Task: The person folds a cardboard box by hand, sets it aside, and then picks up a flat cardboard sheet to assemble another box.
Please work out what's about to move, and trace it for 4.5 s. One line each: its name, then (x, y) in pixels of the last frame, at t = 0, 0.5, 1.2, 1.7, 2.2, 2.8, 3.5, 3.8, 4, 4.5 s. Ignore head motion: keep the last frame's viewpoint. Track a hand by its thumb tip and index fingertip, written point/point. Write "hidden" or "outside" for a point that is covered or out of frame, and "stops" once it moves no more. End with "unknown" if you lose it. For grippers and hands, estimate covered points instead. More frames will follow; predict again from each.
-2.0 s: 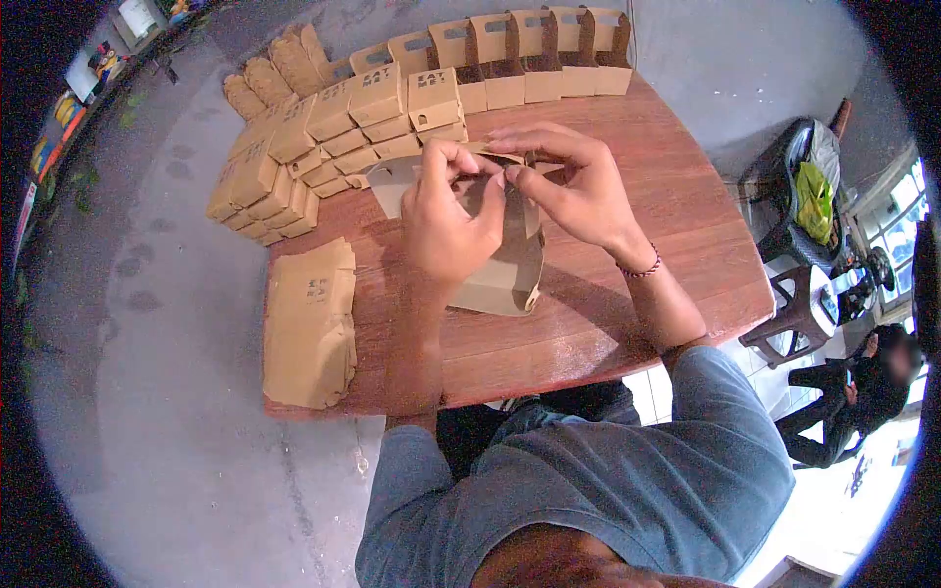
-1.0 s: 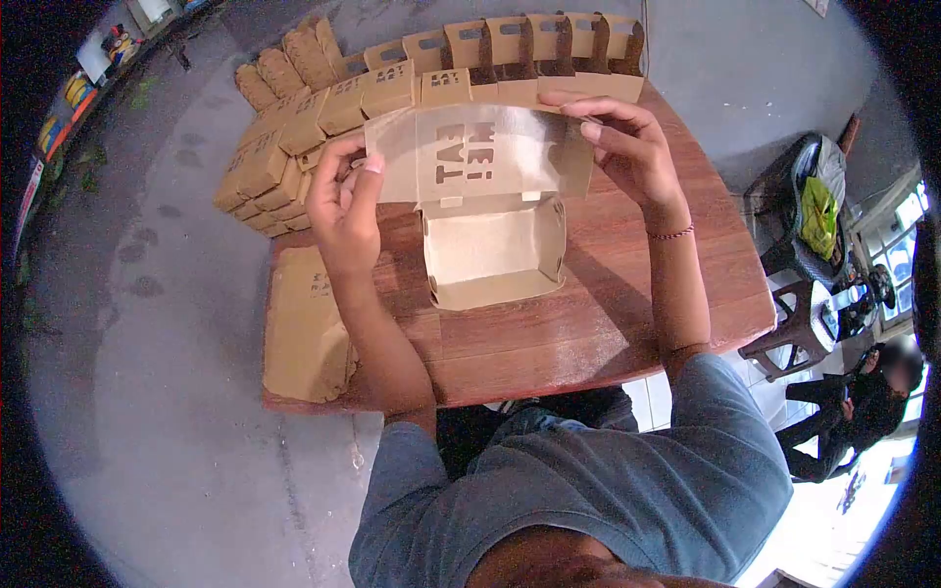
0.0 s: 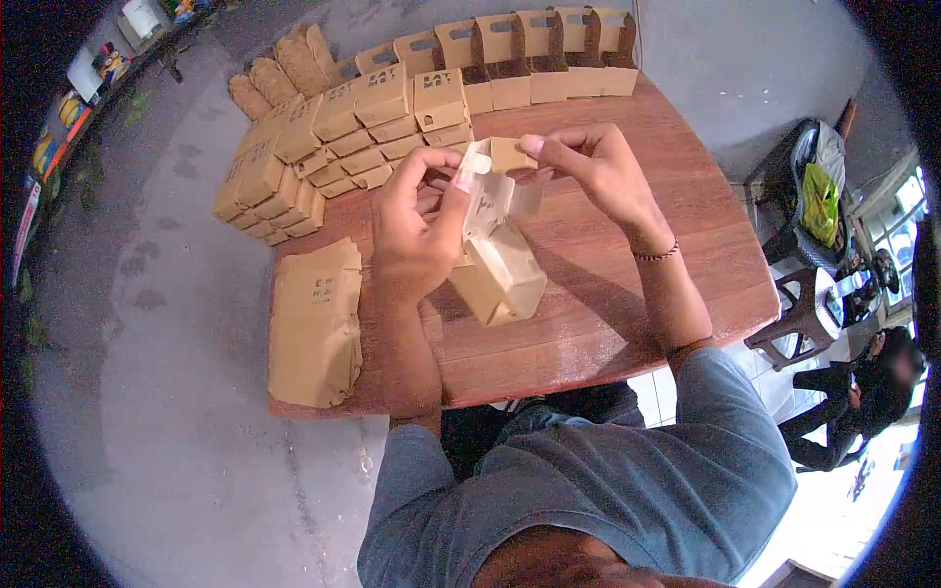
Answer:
brown cardboard clamshell box: (496, 228) (522, 219) (530, 217) (533, 216) (528, 213) (537, 213) (558, 210) (553, 202) (554, 202) (536, 232)
left hand: (465, 178)/(462, 168) (482, 178)/(472, 168) (491, 169)/(477, 164) (493, 166)/(475, 162) (494, 167)/(480, 162) (495, 167)/(480, 162) (500, 174)/(494, 176) (498, 172)/(487, 177) (505, 169)/(487, 176) (514, 169)/(494, 140)
right hand: (526, 140)/(527, 170) (520, 173)/(517, 174) (517, 176)/(515, 173) (516, 174)/(514, 172) (514, 174)/(516, 172) (517, 175)/(516, 171) (521, 188)/(527, 176) (518, 180)/(525, 168) (518, 178)/(528, 170) (496, 197)/(513, 186)

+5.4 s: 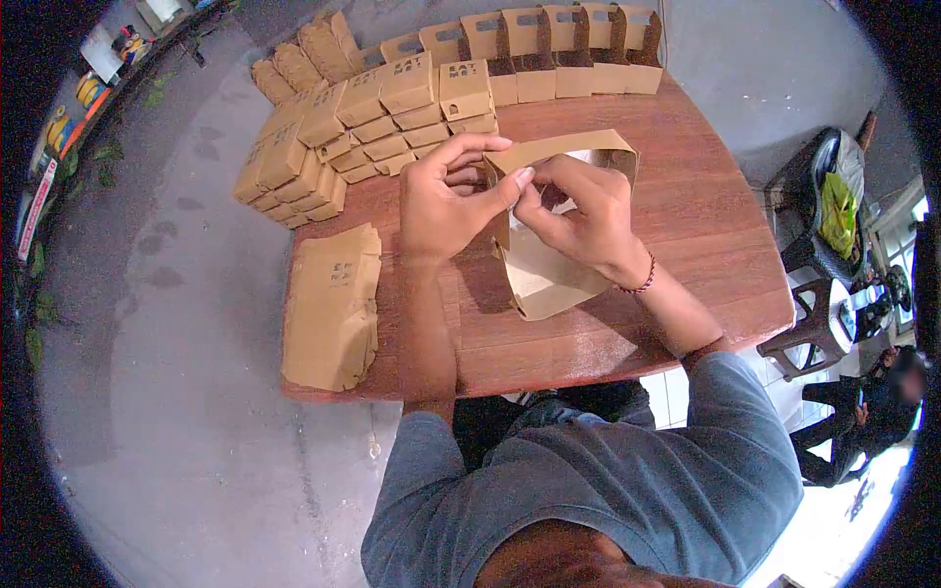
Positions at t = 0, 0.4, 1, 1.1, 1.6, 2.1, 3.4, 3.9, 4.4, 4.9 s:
brown cardboard clamshell box: (556, 220) (552, 216) (559, 218) (558, 218) (538, 220) (499, 189) (507, 145) (476, 162) (451, 158) (453, 144)
left hand: (519, 177)/(506, 143) (509, 176)/(502, 136) (500, 176)/(505, 136) (500, 179)/(510, 135) (516, 164)/(522, 133) (391, 135)/(382, 104) (314, 186)/(371, 125) (318, 150)/(367, 109) (342, 145)/(349, 124) (422, 153)/(369, 120)
right hand: (521, 191)/(530, 182) (518, 184)/(517, 176) (523, 176)/(519, 169) (522, 174)/(520, 166) (523, 159)/(511, 174) (567, 155)/(613, 52) (581, 223)/(659, 125) (545, 255)/(576, 184) (519, 263)/(521, 207) (517, 248)/(547, 175)

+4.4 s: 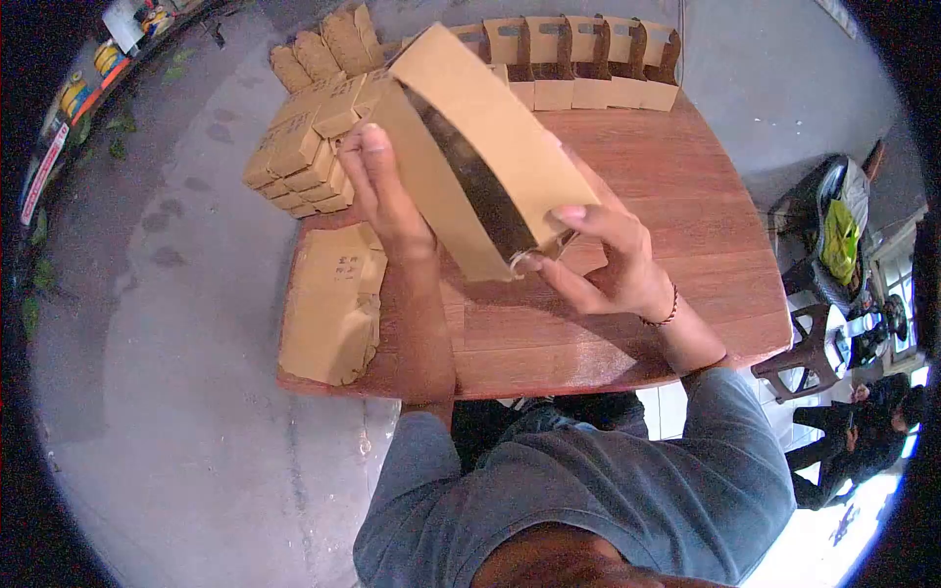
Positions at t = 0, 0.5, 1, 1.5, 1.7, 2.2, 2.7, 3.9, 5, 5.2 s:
brown cardboard clamshell box: (478, 159) (482, 145) (486, 147) (453, 160) (452, 151) (482, 141) (506, 183) (535, 187) (510, 68) (482, 74)
left hand: (367, 136)/(373, 116) (450, 151)/(395, 113) (442, 159)/(403, 124) (423, 155)/(388, 116) (405, 152)/(404, 114) (462, 155)/(457, 107) (521, 276)/(400, 90) (528, 263)/(494, 107) (424, 252)/(353, 149) (411, 252)/(348, 166)
right hand: (537, 268)/(550, 213) (534, 253)/(575, 184) (542, 252)/(586, 171) (512, 265)/(503, 229) (497, 266)/(489, 221) (527, 212)/(549, 118) (533, 163)/(506, 155) (577, 297)/(565, 120) (520, 62)/(526, 70) (490, 67)/(495, 73)

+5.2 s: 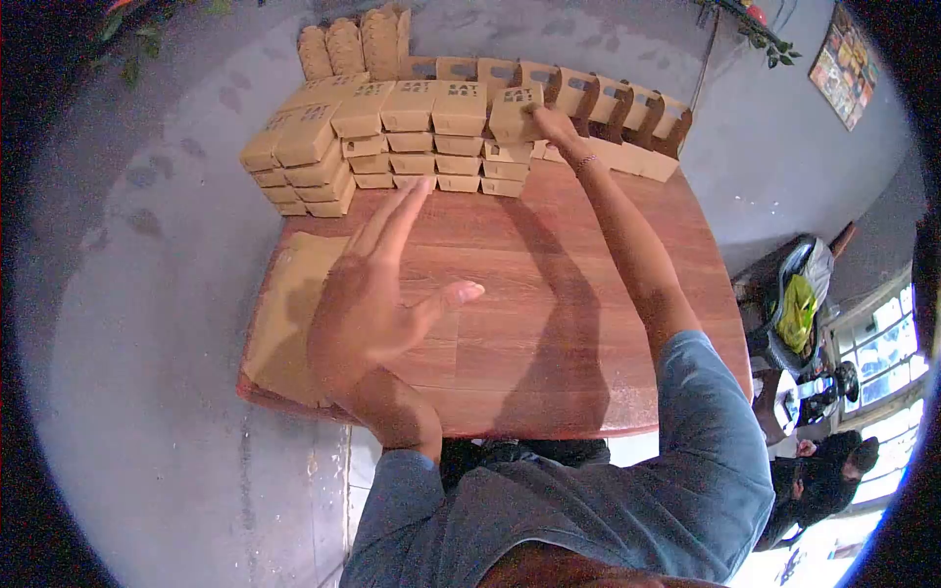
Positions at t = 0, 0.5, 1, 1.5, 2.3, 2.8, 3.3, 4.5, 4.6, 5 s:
flat printed cardboard box blank: (288, 318) (288, 318) (288, 318) (288, 318) (288, 318) (288, 318) (315, 314) (471, 340) stops
left hand: (474, 290)/(421, 179) (475, 282)/(424, 178) (486, 308)/(442, 204) (359, 421)/(331, 346) (336, 409)/(332, 376) (326, 398)/(329, 387) (328, 402)/(327, 391) (536, 414)/(545, 401) (547, 407)/(552, 393) (546, 402)/(533, 371)
right hand: (527, 110)/(527, 117) (519, 101)/(515, 104) (567, 225)/(576, 215) (560, 237)/(566, 222) stops

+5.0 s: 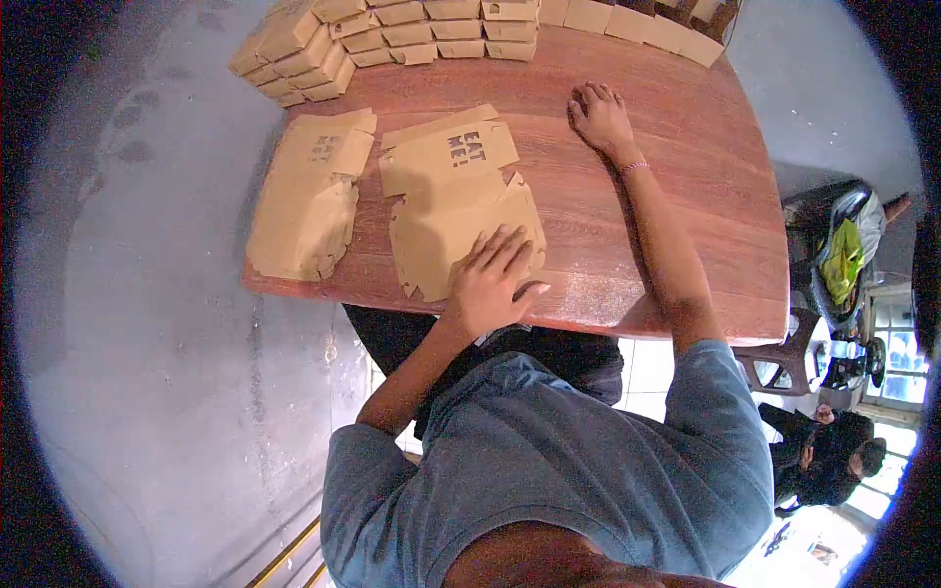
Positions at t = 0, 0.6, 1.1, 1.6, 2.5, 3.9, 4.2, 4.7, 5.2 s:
flat printed cardboard box blank: (459, 200) (510, 203) (510, 203) (510, 203) (510, 203) hidden hidden hidden hidden
flat printed cardboard box blank: (310, 193) (310, 193) (310, 193) (310, 193) (305, 172) (499, 206) (488, 235) (488, 235) hidden
flat printed cardboard box blank: hidden hidden hidden hidden (304, 253) (296, 196) (278, 189) (310, 96) (489, 214)
left hand: (541, 283)/(529, 245) (470, 275)/(468, 242) (295, 274)/(292, 251) (297, 271)/(295, 244) (271, 223)/(272, 209) (291, 231)/(285, 231) (262, 224)/(253, 218) (285, 274)/(267, 255) (313, 268)/(303, 234)
right hand: (573, 103)/(580, 90) (569, 98)/(576, 89) (565, 101)/(576, 89) (566, 102)/(576, 90) (305, 199)/(283, 174) (550, 307)/(526, 239) (459, 218)/(438, 141) (387, 24)/(392, 30) (562, 287)/(531, 241)

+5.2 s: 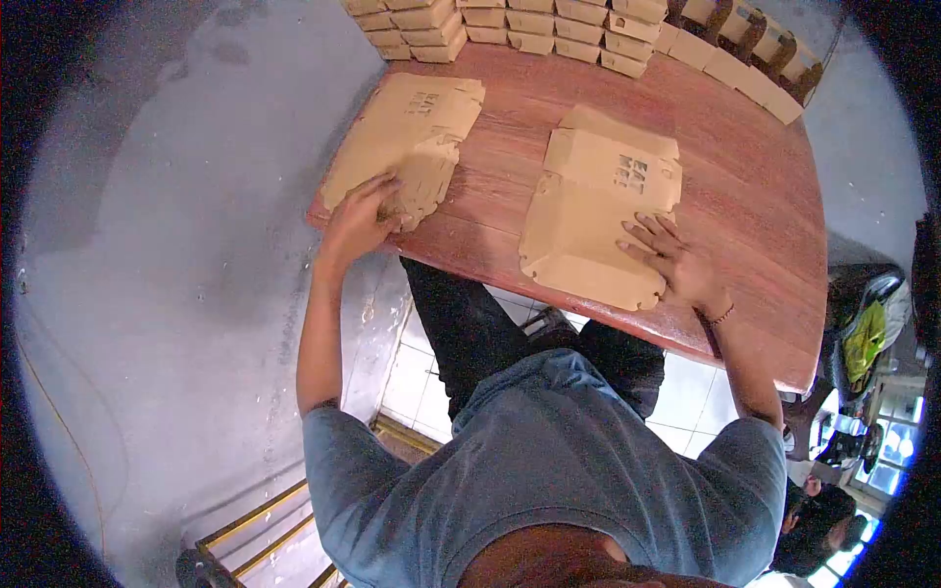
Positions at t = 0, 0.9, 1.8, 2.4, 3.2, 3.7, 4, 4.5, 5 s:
flat printed cardboard box blank: (403, 147) (377, 109) (615, 204) (675, 119) (718, 106) (714, 93) (699, 103) (657, 107) (653, 114)
left hand: (399, 217)/(396, 182) (327, 137)/(323, 132) (605, 271)/(616, 263) (682, 12)/outside (747, 148)/(748, 79) (715, 96)/(710, 70) (701, 100)/(692, 78) (700, 76)/(685, 67) (698, 76)/(689, 73)
right hand: (639, 293)/(622, 243) (637, 310)/(640, 213) (650, 292)/(664, 212) (770, 163)/(783, 71) (772, 97)/(801, 47) (768, 90)/(785, 48) (742, 110)/(754, 62) (709, 112)/(743, 50) (714, 114)/(730, 90)

